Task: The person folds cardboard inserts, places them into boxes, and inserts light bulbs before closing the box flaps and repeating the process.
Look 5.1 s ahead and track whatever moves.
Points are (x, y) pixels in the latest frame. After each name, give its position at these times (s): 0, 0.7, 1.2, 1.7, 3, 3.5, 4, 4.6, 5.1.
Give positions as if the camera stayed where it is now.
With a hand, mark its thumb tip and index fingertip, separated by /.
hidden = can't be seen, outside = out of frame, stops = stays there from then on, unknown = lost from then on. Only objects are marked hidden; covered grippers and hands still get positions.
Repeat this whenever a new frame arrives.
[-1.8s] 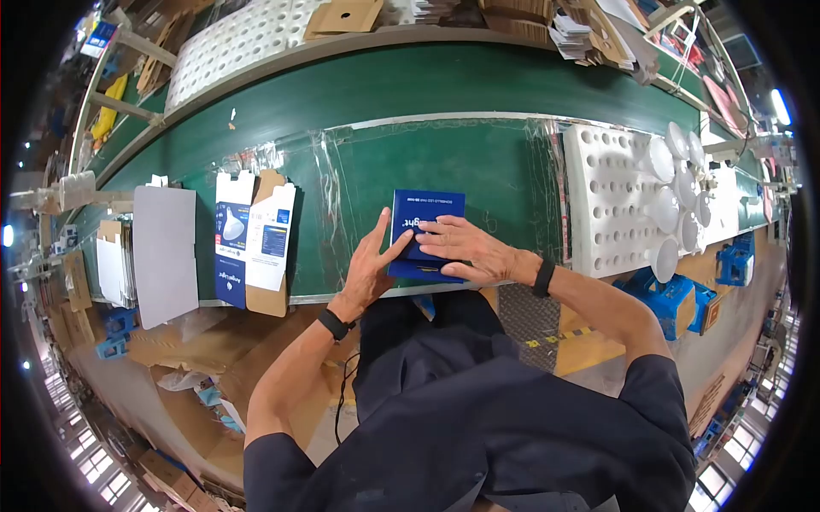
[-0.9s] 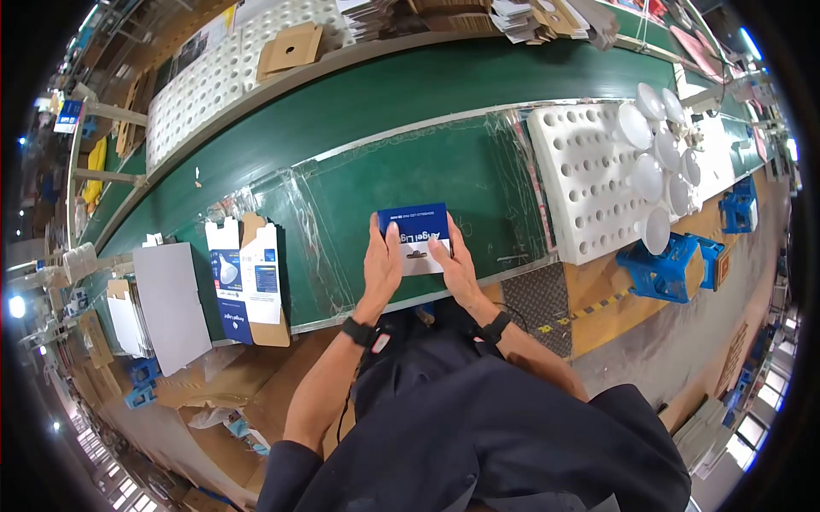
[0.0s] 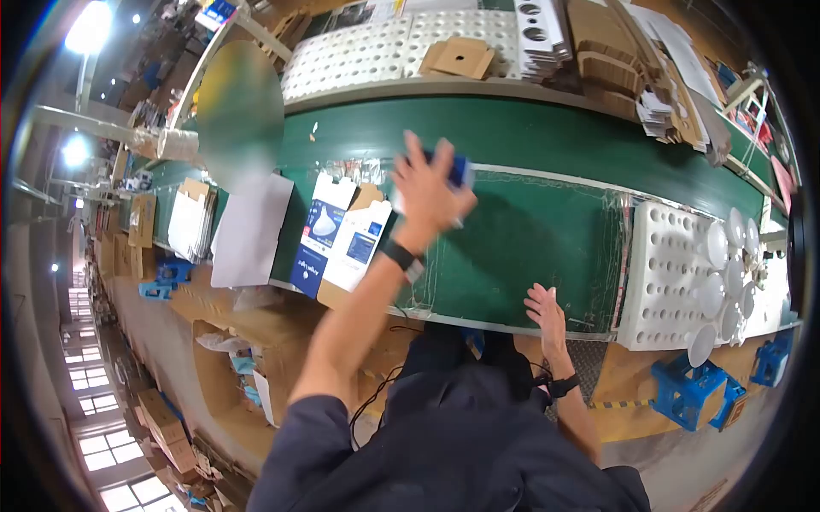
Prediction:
blue and white light bulb box: (436, 183) (304, 122) (280, 115) stops
white light bulb: hidden hidden hidden hidden (607, 301) (580, 282) (536, 210) (543, 257) (538, 249)
brown cardboard insert with hole: (459, 58) (459, 58) (459, 58) (459, 58) (467, 56) (447, 41) (510, 164) (549, 250) (530, 237)
left hand: (463, 186)/(446, 145) (311, 115)/(297, 95) (361, 163)/(359, 140) (458, 134)/(456, 120) (494, 69)/(472, 58) (449, 47)/(444, 51) (499, 180)/(495, 191) (547, 247)/(541, 238) (527, 255)/(536, 253)
right hand: (553, 287)/(534, 282) (363, 241)/(362, 211) (526, 151)/(541, 141) (692, 345)/(710, 359) (620, 274)/(644, 266) (594, 247)/(613, 242) (583, 194)/(579, 181) (595, 278)/(584, 236) (582, 264)/(588, 240)

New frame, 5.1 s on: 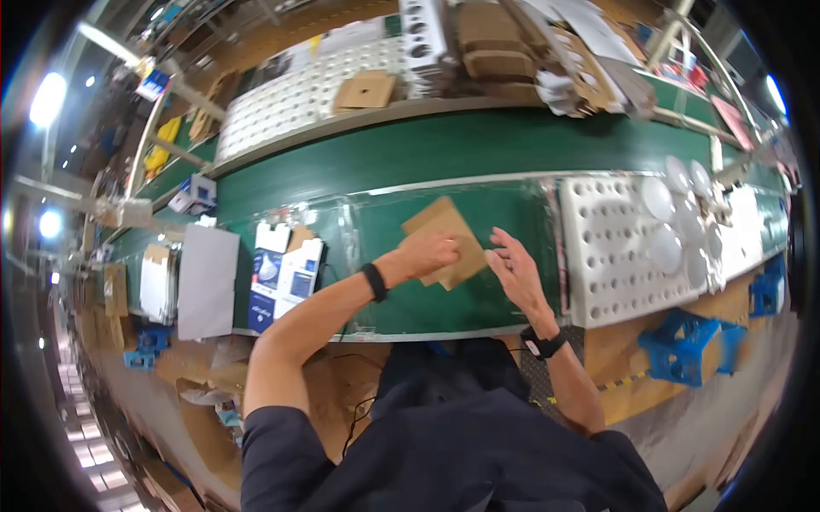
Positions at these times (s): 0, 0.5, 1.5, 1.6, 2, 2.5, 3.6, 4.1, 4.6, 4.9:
blue and white light bulb box: (283, 275) (283, 275) (274, 290) (288, 292) (340, 298) (374, 299) (417, 285) (417, 261) (403, 267) (408, 278)
white light bulb: (462, 253) (459, 247) (459, 247) (459, 247) (459, 247) (423, 242) hidden hidden hidden hidden
brown cardboard insert with hole: (443, 242) (450, 244) (450, 244) (450, 244) (450, 244) (453, 220) hidden hidden hidden hidden
left hand: (445, 260)/(453, 256) (328, 264)/(321, 244) (302, 305)/(269, 260) (310, 317)/(283, 271) (356, 321)/(320, 267) (390, 326)/(355, 275) (440, 311)/(397, 259) (448, 271)/(395, 237) (395, 223)/(392, 220) (393, 243)/(388, 225)
right hand: (494, 254)/(499, 231) (331, 238)/(329, 223) (308, 296)/(297, 281) (325, 306)/(316, 291) (425, 274)/(418, 264) (462, 217)/(457, 209) (450, 264)/(426, 258) (424, 257)/(419, 249) (422, 211)/(422, 207) (440, 248)/(454, 243)

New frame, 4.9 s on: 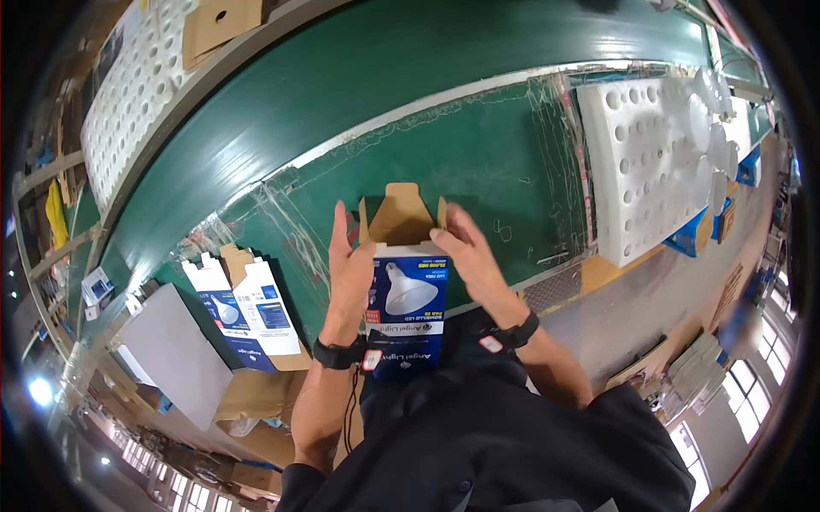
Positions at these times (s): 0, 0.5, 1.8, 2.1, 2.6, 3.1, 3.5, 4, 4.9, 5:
blue and white light bulb box: (407, 282) (395, 297) (388, 302) (385, 293) (393, 293) (401, 289) (399, 283) (399, 283) (394, 295) (393, 294)
left hand: (367, 243)/(344, 209) (357, 264)/(371, 263) (355, 294)/(345, 255) (372, 308)/(363, 300) (363, 307)/(365, 291) (376, 302)/(376, 286) (375, 299)/(365, 276) (376, 302)/(357, 274) (370, 313)/(355, 281) (371, 312)/(356, 280)
right hand: (438, 227)/(448, 199) (419, 206)/(402, 220) (381, 283)/(361, 246) (386, 280)/(358, 261) (392, 286)/(373, 279) (405, 285)/(399, 271) (402, 281)/(375, 262) (401, 283)/(375, 256) (405, 291)/(395, 266) (405, 292)/(395, 266)

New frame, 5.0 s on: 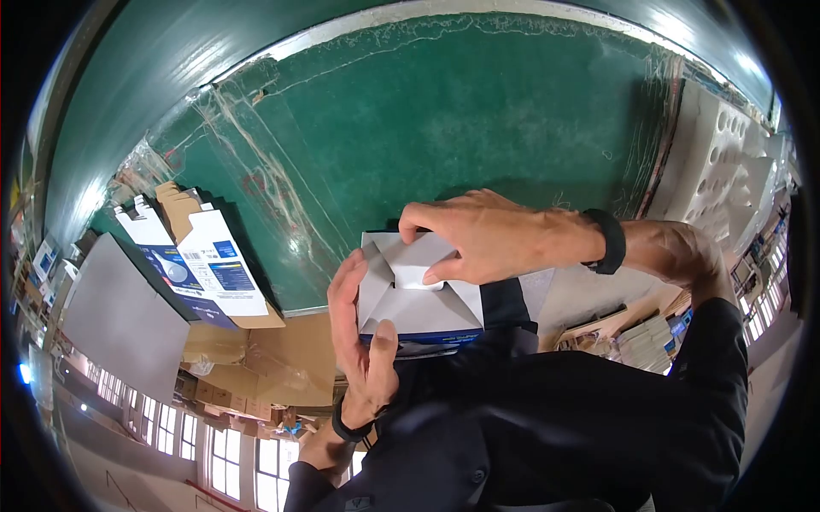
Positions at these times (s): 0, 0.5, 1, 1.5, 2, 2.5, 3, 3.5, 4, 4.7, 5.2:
blue and white light bulb box: (422, 291) (429, 288) (410, 290) (400, 310) (433, 341) (446, 291) (453, 431) (476, 400) (476, 396) (467, 355) (461, 438)
white light bulb: hidden hidden hidden hidden (440, 330) (438, 287) (463, 430) (497, 395) (502, 388) (479, 349) (466, 437)
left hand: (393, 327)/(364, 262) (435, 339)/(404, 302) (390, 354)/(354, 281) (347, 293)/(364, 239) (315, 310)/(376, 256) (336, 440)/(308, 396) (426, 410)/(425, 389) (497, 370)/(479, 358) (511, 398)/(487, 383) (474, 360)/(459, 340) unknown
right hand: (436, 284)/(422, 238) (449, 285)/(439, 240) (430, 269)/(404, 230) (514, 261)/(486, 223) (519, 368)/(532, 349) (429, 306)/(411, 280) (505, 452)/(521, 454) (494, 409)/(558, 433) (486, 387)/(535, 379) (473, 358)/(518, 371) (470, 424)/(486, 436)

